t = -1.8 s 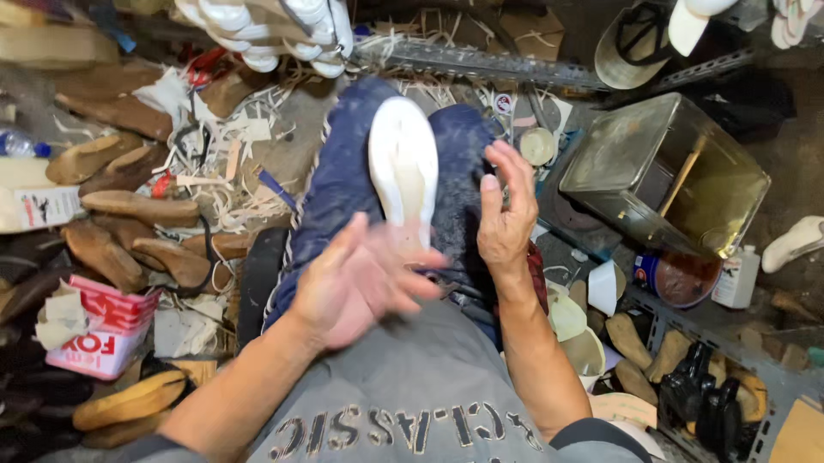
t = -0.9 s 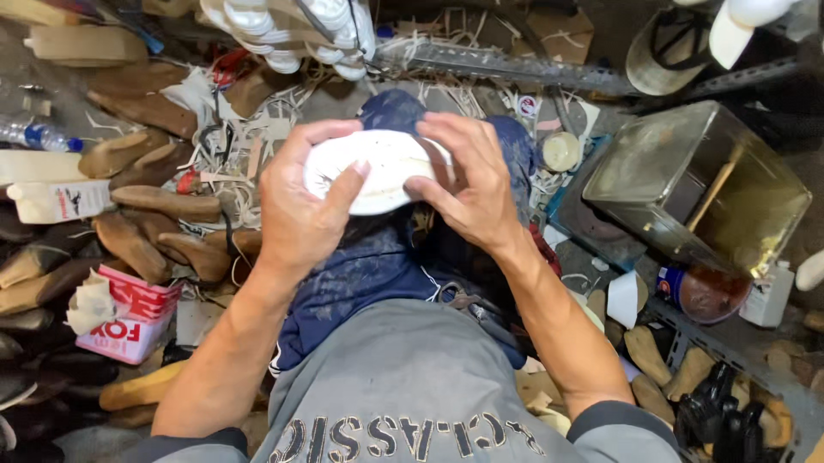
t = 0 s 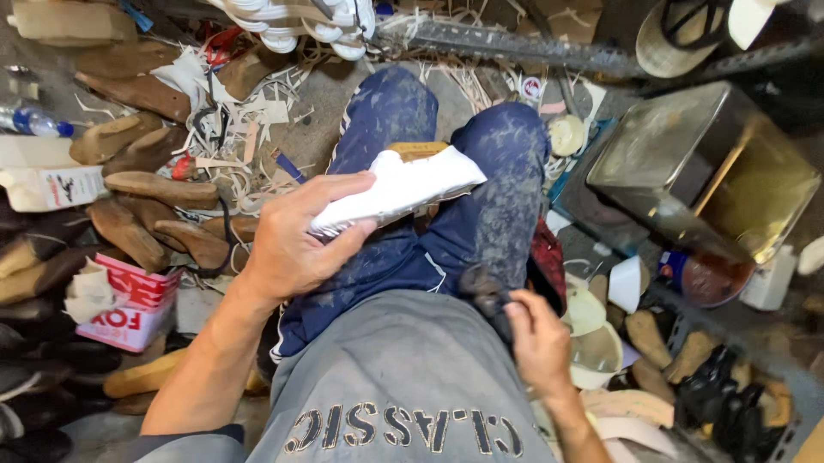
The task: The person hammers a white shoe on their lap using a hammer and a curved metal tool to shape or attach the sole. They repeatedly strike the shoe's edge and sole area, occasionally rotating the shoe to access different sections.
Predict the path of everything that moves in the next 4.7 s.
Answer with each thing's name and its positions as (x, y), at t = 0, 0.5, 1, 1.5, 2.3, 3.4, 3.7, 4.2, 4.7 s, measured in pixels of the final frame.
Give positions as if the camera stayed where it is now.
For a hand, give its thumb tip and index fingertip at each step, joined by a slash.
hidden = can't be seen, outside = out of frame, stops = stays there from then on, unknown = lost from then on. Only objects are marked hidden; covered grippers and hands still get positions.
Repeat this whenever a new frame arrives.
white shoe on a wooden last: (399, 186) (415, 187) (409, 181) (420, 192) (395, 183) (388, 193) (392, 192) (404, 208) (417, 202)
dark metal lasting pincers: (492, 302) (440, 251) (553, 262) (471, 292) stops
left hand: (369, 223)/(369, 182) (395, 212)/(393, 181) (380, 197)/(380, 171) (381, 157)/(379, 152) (385, 152)/(381, 135) (365, 153)/(385, 153) (382, 187)/(384, 156) (378, 180)/(400, 158) (386, 234)/(377, 193)
right hand: (513, 307)/(513, 295) (441, 273)/(430, 244) (540, 272)/(523, 270) (478, 230)/(485, 219) (414, 166)/(416, 153) (396, 159)/(397, 153) (410, 167)/(406, 147) (406, 192)/(422, 153) (496, 283)/(507, 278)

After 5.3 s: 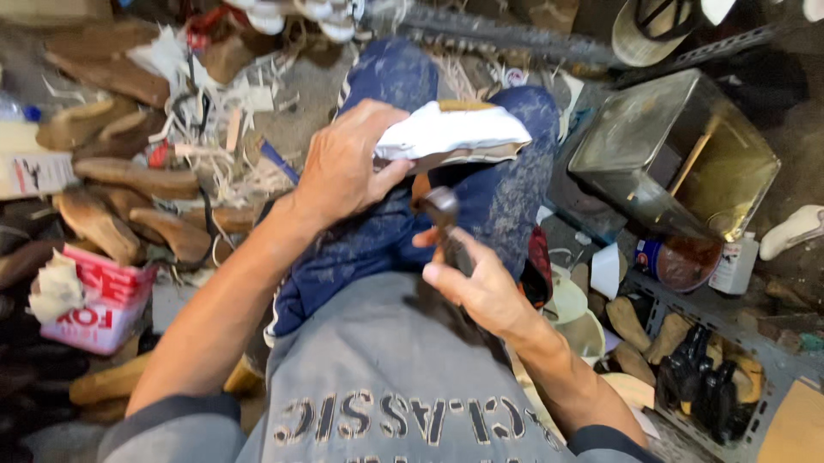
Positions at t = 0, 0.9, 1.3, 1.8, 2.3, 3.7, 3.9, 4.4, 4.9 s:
white shoe on a wooden last: (451, 135) (441, 141) (439, 141) (459, 149) (453, 153) (450, 153) (452, 156) (460, 152) (458, 141)
dark metal lasting pincers: (448, 242) (448, 222) (445, 213) (457, 231) (465, 211) (466, 229) (465, 232) (468, 209) (467, 206)
left hand: (409, 160)/(409, 121) (398, 165)/(407, 118) (402, 165)/(411, 120) (409, 186)/(425, 145) (409, 184)/(422, 141) (411, 183)/(419, 139) (412, 185)/(420, 143) (417, 182)/(425, 133) (418, 173)/(426, 120)
right hand: (427, 271)/(421, 240) (445, 241)/(429, 235) (445, 239)/(436, 219) (453, 245)/(453, 272) (461, 234)/(468, 263) (454, 245)/(447, 225) (452, 252)/(447, 234) (455, 233)/(461, 250) (455, 218)/(451, 210)

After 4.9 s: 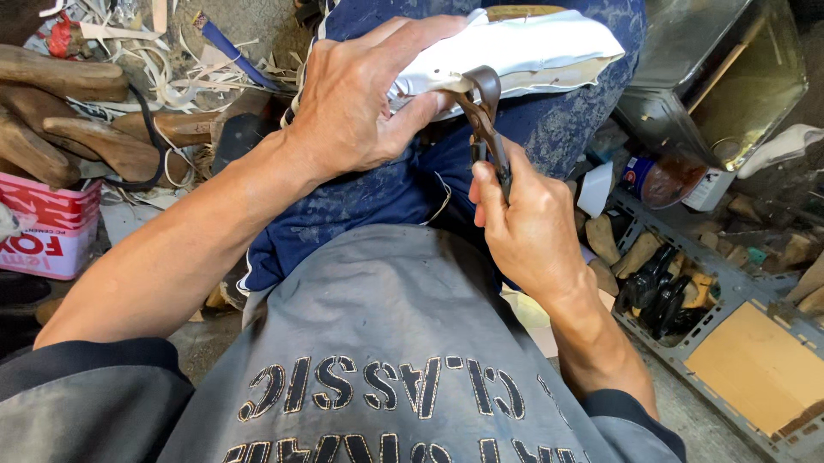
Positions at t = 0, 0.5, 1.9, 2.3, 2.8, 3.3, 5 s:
white shoe on a wooden last: (502, 58) (498, 66) (477, 97) (478, 84) (479, 71) stops
dark metal lasting pincers: (487, 135) (481, 150) (485, 219) stops
left hand: (438, 99)/(459, 20) (448, 113)/(456, 45) (446, 88)/(431, 59) (443, 82)/(429, 57) (438, 84)/(434, 46) (436, 74)/(429, 43) (443, 64)/(435, 37)
right hand: (484, 169)/(477, 153) (475, 173)/(466, 159) (655, 1)/outside outside outside outside unknown

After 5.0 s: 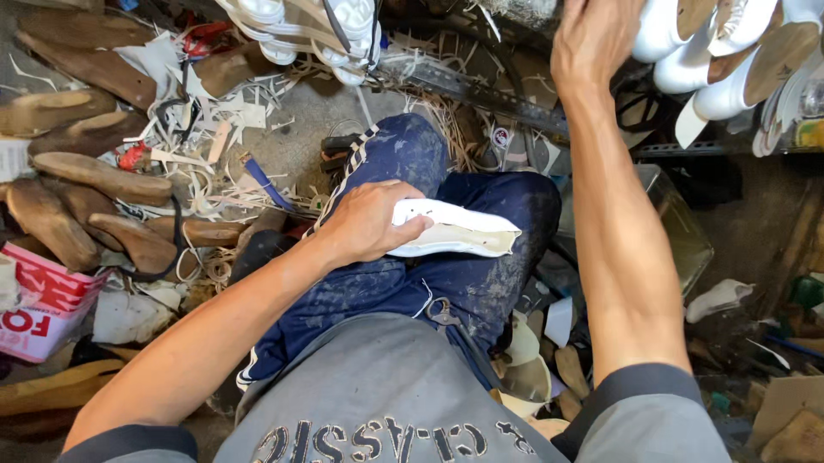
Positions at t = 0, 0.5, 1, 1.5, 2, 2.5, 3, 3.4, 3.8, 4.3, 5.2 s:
white shoe on a wooden last: (448, 229) (447, 228) (452, 232) (445, 236) (442, 233) (426, 251) (495, 254) (489, 218) (458, 223) (457, 222) (466, 220)
wooden-handled cobbler's hammer: hidden (517, 234) (500, 259) (485, 258) (474, 265) (576, 264) (595, 283) (613, 310) (612, 275) (588, 251) (539, 314)
left hand: (427, 223)/(423, 204) (425, 227)/(426, 207) (423, 225)/(425, 206) (421, 229)/(423, 207) (424, 233)/(425, 204) (399, 266)/(398, 202) (560, 334)/(548, 254) (459, 261)/(454, 220) (469, 255)/(468, 227) (473, 255)/(468, 222) (481, 235)/(466, 198)

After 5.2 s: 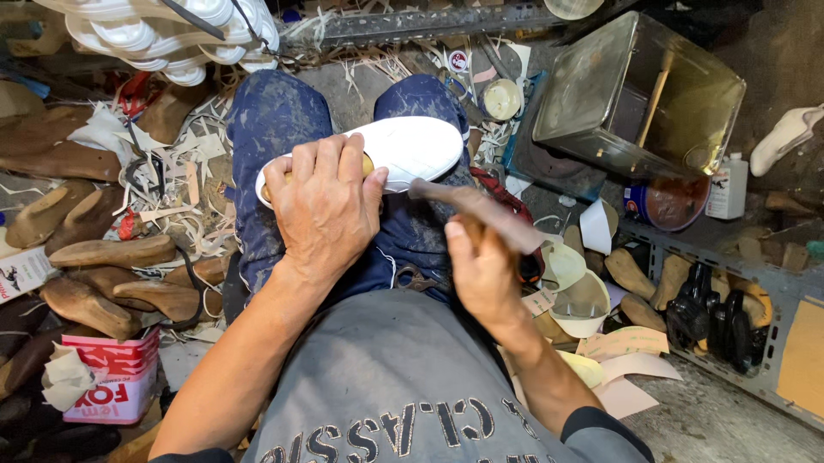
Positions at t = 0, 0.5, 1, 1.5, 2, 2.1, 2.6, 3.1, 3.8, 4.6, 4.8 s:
white shoe on a wooden last: (367, 157) (369, 157) (365, 159) (358, 152) (325, 178) (329, 171) (348, 166) (345, 166) (350, 165) stops
wooden-handled cobbler's hammer: (475, 225) (481, 199) (470, 224) outside outside outside stops
left hand: (387, 166)/(359, 134) (390, 171)/(363, 139) (391, 168)/(367, 138) (345, 178)/(347, 145) (272, 149)/(339, 125) (269, 146)/(343, 123) (283, 145)/(356, 124) (288, 145)/(354, 129) (278, 143)/(363, 121) stops
right hand: (453, 229)/(458, 224) (472, 192)/(476, 181) (458, 215)/(466, 204) outside outside outside (400, 192)/(380, 187) (383, 177)/(378, 171) (454, 108)/(471, 75) stops

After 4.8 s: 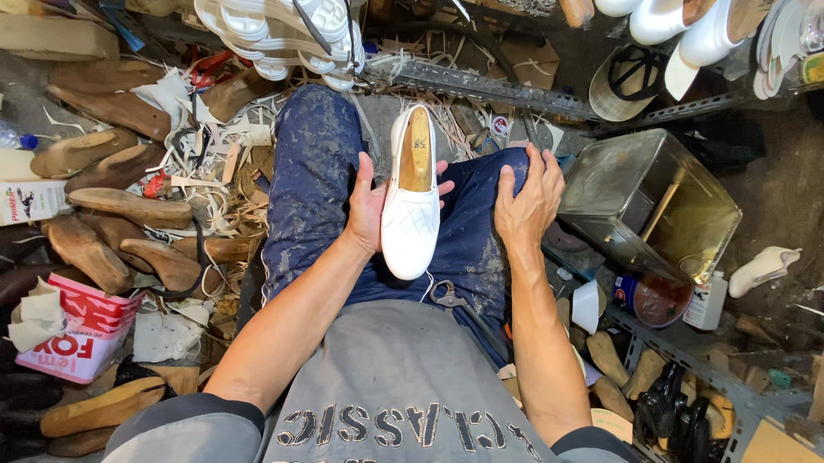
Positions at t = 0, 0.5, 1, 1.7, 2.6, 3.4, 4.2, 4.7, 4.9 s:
white shoe on a wooden last: (411, 193) (415, 193) (409, 189) (431, 203) (414, 187) (417, 195) (421, 204) stops
dark metal lasting pincers: (467, 316) (467, 316) (467, 316) (472, 324) (451, 275) (474, 234) (428, 259) (420, 249) (424, 250)
left hand: (359, 155)/(432, 156) (370, 160)/(422, 155) (363, 153)/(431, 160) (456, 143)/(431, 100) (368, 192)/(367, 156) (375, 193)/(381, 170) (378, 211)/(380, 188) (378, 207)/(381, 182) (379, 207)/(384, 182)
right hand: (508, 168)/(530, 145) (509, 168)/(530, 145) (511, 166)/(532, 142) (465, 329)/(479, 323) (427, 282)/(418, 290) (468, 248)/(453, 251) (428, 274)/(414, 275) (434, 268)/(429, 252) (435, 268)/(428, 259)

